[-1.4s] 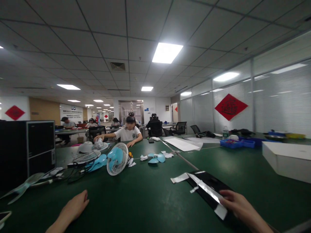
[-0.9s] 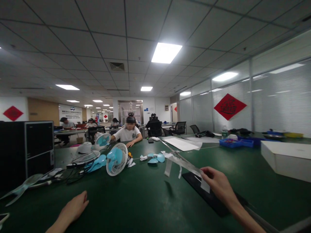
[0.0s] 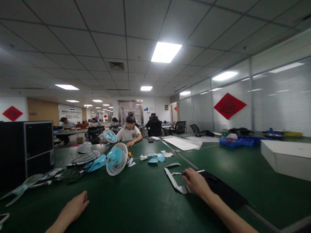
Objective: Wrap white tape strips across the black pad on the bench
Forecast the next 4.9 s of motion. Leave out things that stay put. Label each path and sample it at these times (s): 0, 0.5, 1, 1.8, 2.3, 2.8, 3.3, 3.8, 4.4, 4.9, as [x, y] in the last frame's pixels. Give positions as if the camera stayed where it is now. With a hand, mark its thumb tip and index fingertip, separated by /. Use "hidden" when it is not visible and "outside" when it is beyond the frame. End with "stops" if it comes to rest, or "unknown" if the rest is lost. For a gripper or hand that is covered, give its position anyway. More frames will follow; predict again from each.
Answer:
black pad: [214, 188] [210, 188] [194, 174] [134, 214] [131, 213] stops
branched white tape strip: [173, 181] [173, 181] [173, 181] [173, 181] [173, 181] [171, 179] [177, 162] [145, 170] [135, 197] [132, 215]
left hand: [86, 200]/[86, 204] [86, 200]/[86, 203] [87, 201]/[86, 202] [87, 202]/[86, 203] [105, 199]/[104, 198] [114, 213]/[115, 194] [115, 213]/[115, 194] [103, 175]/[109, 177] [119, 201]/[118, 205] [115, 221]/[112, 223]
right hand: [186, 177]/[185, 176] [215, 179]/[214, 181] [199, 165]/[198, 164] [135, 199]/[134, 195] [133, 197]/[132, 191] [174, 187]/[174, 180] [183, 171]/[181, 173] [163, 178]/[161, 177] [158, 196]/[154, 196] [156, 208]/[153, 208]

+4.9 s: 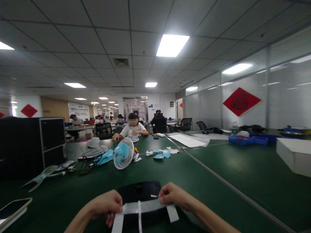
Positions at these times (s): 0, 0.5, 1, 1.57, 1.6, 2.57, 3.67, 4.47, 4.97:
left hand: [124, 211]/[121, 213] [122, 213]/[120, 214] [121, 215]/[118, 214] [125, 212]/[137, 213] [126, 212]/[138, 213] [130, 212]/[138, 215] [123, 213]/[126, 213] [116, 214]/[119, 212] [99, 190]/[99, 193]

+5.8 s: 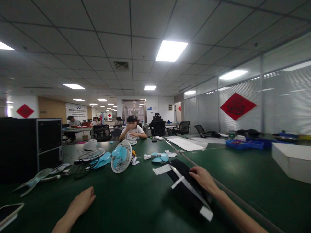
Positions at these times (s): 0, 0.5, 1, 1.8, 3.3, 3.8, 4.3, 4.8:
black pad: [190, 184] [216, 192] [218, 195] [218, 195] [214, 191] [197, 176] [138, 210] [133, 214]
branched white tape strip: [184, 180] [208, 189] [207, 189] [197, 174] [179, 181] stops
left hand: [93, 195]/[92, 199] [93, 195]/[92, 199] [94, 195]/[93, 199] [94, 195]/[94, 198] [94, 196]/[94, 198] [95, 196]/[94, 197] [103, 190]/[102, 191] [120, 216]/[122, 193]
right hand: [190, 172]/[189, 172] [219, 183]/[219, 186] [231, 198]/[238, 207] [219, 189]/[214, 190] [220, 182]/[222, 187] [202, 166]/[202, 166] [137, 198]/[136, 194] [136, 198]/[133, 193]

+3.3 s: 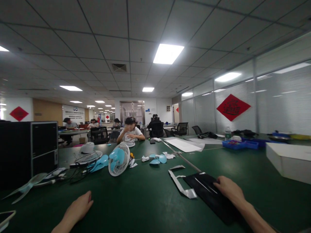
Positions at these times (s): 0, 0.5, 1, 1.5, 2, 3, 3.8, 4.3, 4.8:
black pad: [211, 192] [194, 178] [135, 214] [130, 217] stops
branched white tape strip: [178, 184] [178, 184] [178, 184] [178, 184] [176, 181] [171, 158] [134, 201] [127, 218] [127, 222]
left hand: [91, 200]/[91, 202] [92, 200]/[91, 202] [100, 194]/[99, 195] [118, 220]/[120, 197] [115, 222]/[117, 199] [115, 219]/[118, 197] [110, 187]/[114, 200] [111, 223]/[105, 225] [110, 228]/[103, 229]
right hand: [217, 183]/[219, 187] [199, 167]/[199, 167] [135, 201]/[133, 197] [133, 201]/[131, 196] [177, 190]/[178, 183] [185, 168]/[183, 167] [159, 201]/[157, 203] [155, 213]/[151, 212] [154, 213]/[150, 211]

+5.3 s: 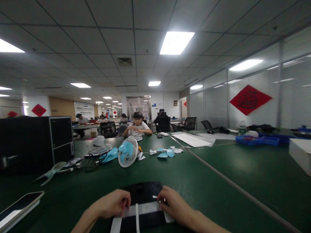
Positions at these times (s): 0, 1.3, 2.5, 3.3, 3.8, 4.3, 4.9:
black pad: [141, 206] [141, 206] [141, 206] [141, 206] [139, 205] [159, 185] [221, 182]
branched white tape strip: [138, 209] [137, 207] [137, 209] [137, 209] [137, 209] [153, 182] [212, 178]
left hand: [121, 215]/[128, 209] [133, 210]/[134, 216] [116, 219]/[129, 214] [110, 200]/[110, 200] [107, 195]/[109, 190] stops
right hand: [163, 204]/[157, 203] [137, 232]/[137, 231] [165, 206]/[157, 209] [157, 196]/[154, 192] [140, 192]/[137, 187] [162, 170]/[161, 169] [224, 174]/[224, 176]

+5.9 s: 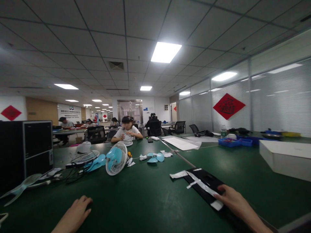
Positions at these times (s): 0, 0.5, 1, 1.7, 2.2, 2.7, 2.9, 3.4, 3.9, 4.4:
black pad: [206, 184] [206, 184] [206, 184] [206, 184] [204, 186] [190, 175] [166, 187] [137, 210] [128, 214] [132, 212]
branched white tape strip: [199, 182] [190, 168] [175, 174] [173, 180] stops
left hand: [89, 210]/[92, 202] [89, 210]/[92, 202] [90, 210]/[92, 202] [90, 209]/[92, 202] [89, 210]/[93, 202] [90, 209]/[93, 202] [90, 208]/[93, 201] [96, 202]/[99, 199] [114, 209]/[114, 193] [115, 211]/[114, 195]
right hand: [215, 193]/[217, 191] [204, 175]/[202, 178] [184, 177]/[181, 179] [207, 174]/[207, 174] [210, 175]/[212, 179] [195, 163]/[193, 162] [168, 171]/[166, 170] [136, 194]/[134, 192] [132, 198]/[131, 195] [151, 181]/[148, 177]

